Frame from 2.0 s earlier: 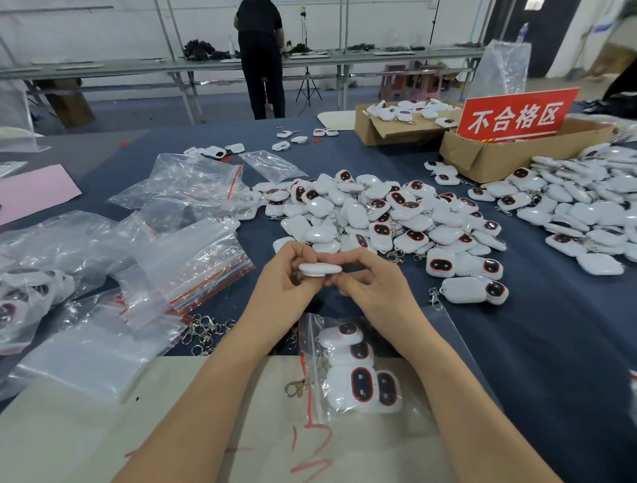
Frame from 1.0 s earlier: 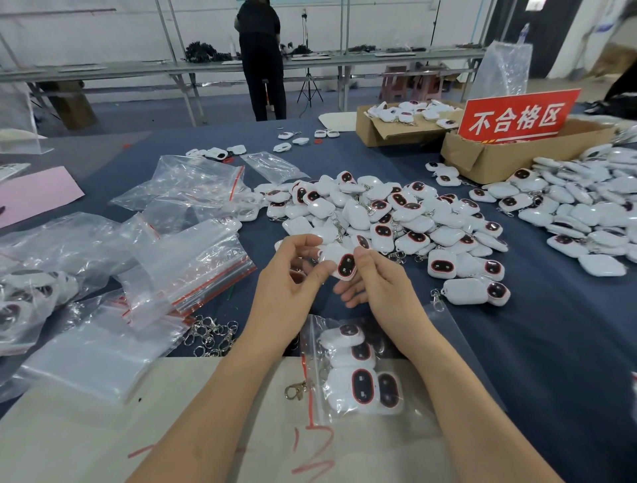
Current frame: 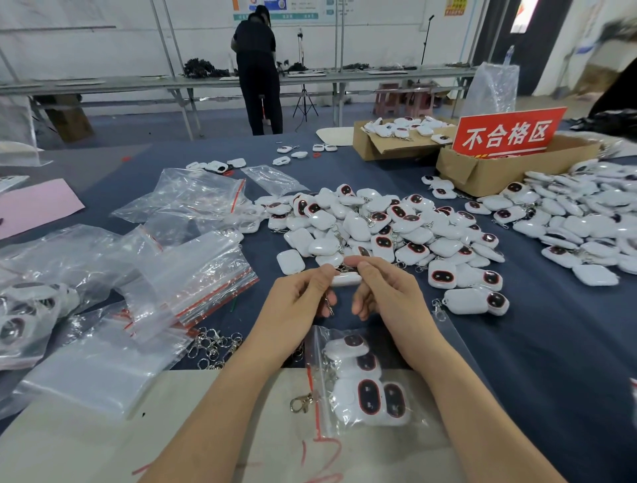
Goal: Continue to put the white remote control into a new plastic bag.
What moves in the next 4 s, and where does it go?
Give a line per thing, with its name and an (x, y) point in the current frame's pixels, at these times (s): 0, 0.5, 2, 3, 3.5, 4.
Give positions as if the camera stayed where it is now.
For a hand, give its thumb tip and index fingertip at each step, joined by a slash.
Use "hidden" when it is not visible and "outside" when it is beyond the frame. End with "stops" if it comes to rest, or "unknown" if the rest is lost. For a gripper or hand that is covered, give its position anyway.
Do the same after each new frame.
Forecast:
white keychain remote control: (344, 279) (285, 345) (395, 366) stops
white keychain remote control: (291, 262) (291, 262) (291, 262) (314, 274) (326, 279) (325, 281)
left hand: (328, 263)/(339, 291) (272, 323)/(284, 324) (266, 277)/(283, 285) (304, 259)/(318, 255) (321, 281)/(328, 270) (319, 282)/(327, 272)
right hand: (362, 264)/(344, 261) (332, 281)/(320, 286) (349, 267)/(338, 260) (329, 276)/(322, 270) (331, 282)/(330, 271) (329, 286)/(329, 273)

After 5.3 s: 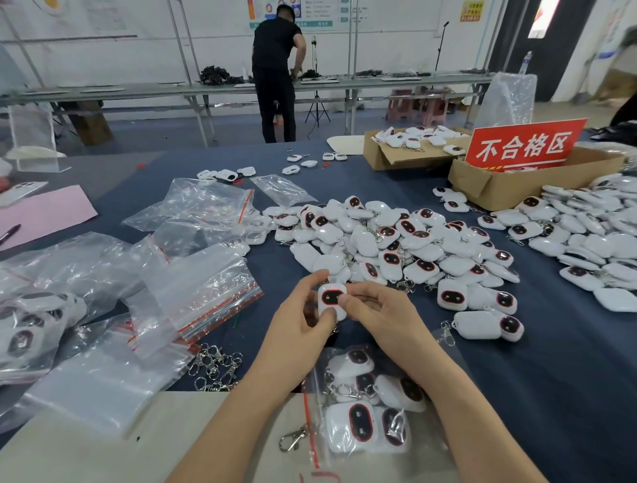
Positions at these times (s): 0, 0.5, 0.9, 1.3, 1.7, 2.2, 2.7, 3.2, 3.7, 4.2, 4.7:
white keychain remote control: (331, 301) (325, 298) (327, 286) (338, 289) (340, 299) (325, 303) (324, 301) (266, 334) (314, 373) (355, 372) (359, 372)
left hand: (331, 307)/(332, 270) (334, 307)/(328, 294) (335, 298)/(333, 287) (335, 301)/(341, 282) (338, 305)/(346, 287) (335, 307)/(337, 296) (335, 306)/(338, 296) (261, 330)/(278, 316) (299, 374)/(321, 369) (312, 376)/(321, 354) (295, 292)/(310, 273)
right hand: (341, 298)/(335, 290) (336, 306)/(330, 289) (341, 297)/(336, 279) (339, 301)/(330, 290) (339, 302)/(326, 288) (335, 304)/(332, 294) (336, 304)/(333, 296) (332, 308)/(317, 306) (322, 332)/(308, 329) (317, 330)/(302, 317) (342, 290)/(330, 285)

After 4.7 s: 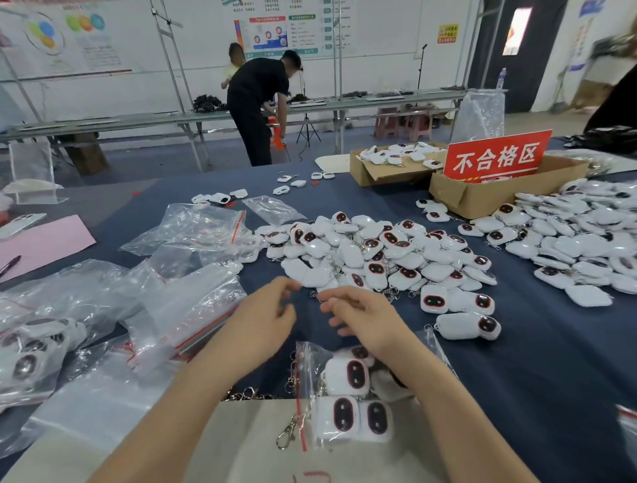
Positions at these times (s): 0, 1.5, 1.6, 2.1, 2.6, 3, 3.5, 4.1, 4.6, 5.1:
white keychain remote control: (317, 278) (313, 305) (313, 301) (321, 300) (318, 303) (319, 300) (316, 304) (308, 306) (270, 334) (316, 366)
left hand: (285, 304)/(299, 286) (306, 311)/(315, 293) (308, 307)/(314, 287) (323, 309)/(325, 288) (319, 312)/(321, 293) (320, 309)/(320, 289) (316, 311)/(319, 298) (306, 305)/(324, 295) (259, 316)/(274, 322) (302, 364)/(304, 357)
right hand: (328, 300)/(317, 296) (317, 308)/(312, 299) (322, 304)/(315, 293) (329, 295)/(321, 294) (327, 299)/(318, 295) (327, 298)/(318, 291) (319, 310)/(317, 294) (311, 314)/(316, 302) (327, 305)/(308, 298) (313, 337)/(298, 322)

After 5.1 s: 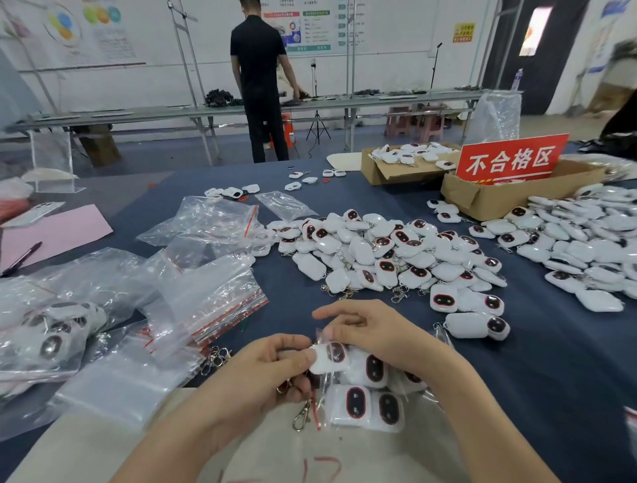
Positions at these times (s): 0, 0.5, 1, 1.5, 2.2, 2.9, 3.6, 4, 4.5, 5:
white keychain remote control: (327, 358) (364, 381) (377, 391) stops
white keychain remote control: (310, 266) (310, 266) (310, 266) (310, 266) (294, 291) (340, 296) (344, 300) stops
left hand: (314, 355)/(316, 349) (319, 380)/(349, 381) (286, 372)/(324, 367) (336, 298)/(333, 272) (307, 283)/(301, 280) (343, 297)/(335, 288) (340, 297)/(347, 289) (342, 295)/(349, 288) (333, 285)/(351, 286) (347, 308)/(349, 285)
right hand: (325, 330)/(311, 314) (318, 329)/(309, 311) (339, 296)/(329, 289) (372, 286)/(362, 277) (373, 289)/(362, 282) (351, 290)/(348, 283) (350, 293)/(342, 290) (349, 291)/(344, 288) (352, 289)/(350, 293) (351, 294)/(348, 295)

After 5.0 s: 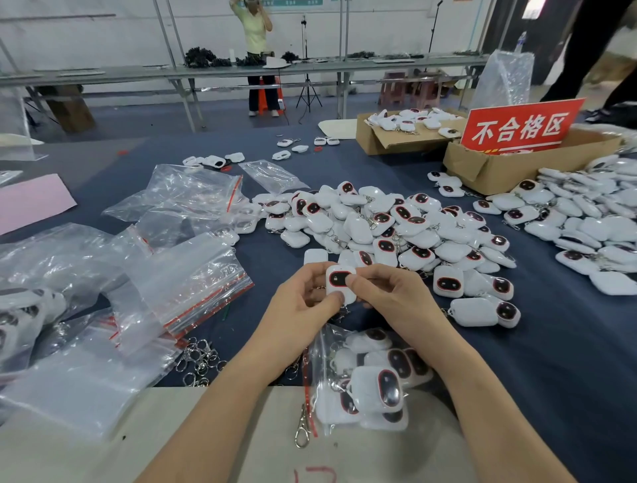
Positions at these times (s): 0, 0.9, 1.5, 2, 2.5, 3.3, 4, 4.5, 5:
white keychain remote control: (340, 284) (324, 286) (334, 270) (338, 289) (327, 269) (332, 346) (341, 355) stops
left hand: (342, 294)/(344, 268) (328, 297)/(319, 285) (338, 276)/(346, 282) (336, 297)/(347, 274) (331, 278)/(343, 268) (316, 346)/(319, 343) (271, 314)/(290, 306) (349, 269)/(328, 229) (319, 265)/(314, 246)
right hand: (347, 278)/(344, 280) (339, 293)/(338, 269) (341, 281)/(339, 266) (342, 290)/(335, 272) (343, 282)/(336, 278) (346, 278)/(334, 274) (349, 277)/(341, 276) (392, 254)/(388, 242) (391, 255)/(384, 244)

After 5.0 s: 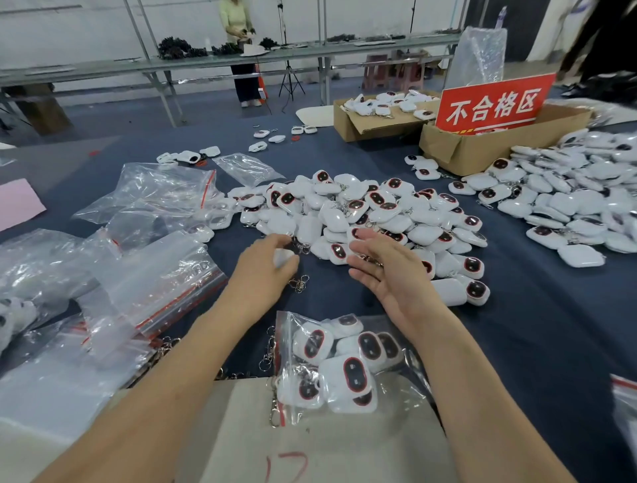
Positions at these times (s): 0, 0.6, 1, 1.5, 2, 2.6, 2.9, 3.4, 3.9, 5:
white keychain remote control: (284, 259) (290, 275) (301, 282) (308, 274) (314, 274) (315, 276) (315, 276) (317, 275) (315, 272) (313, 266)
left hand: (293, 256)/(289, 237) (292, 260)/(296, 248) (298, 257)/(307, 261) (298, 248)/(319, 266) (308, 258)/(322, 259) (308, 262)/(321, 263) (308, 261)/(321, 262) (307, 264)/(321, 263) (318, 279)/(323, 261) (303, 267)/(309, 253)
right hand: (362, 242)/(355, 232) (326, 268)/(317, 254) (311, 280)/(307, 259) (314, 270)/(315, 267) (322, 262)/(322, 259) (322, 264)/(317, 264) (321, 264)/(317, 265) (325, 263)/(321, 268) stops

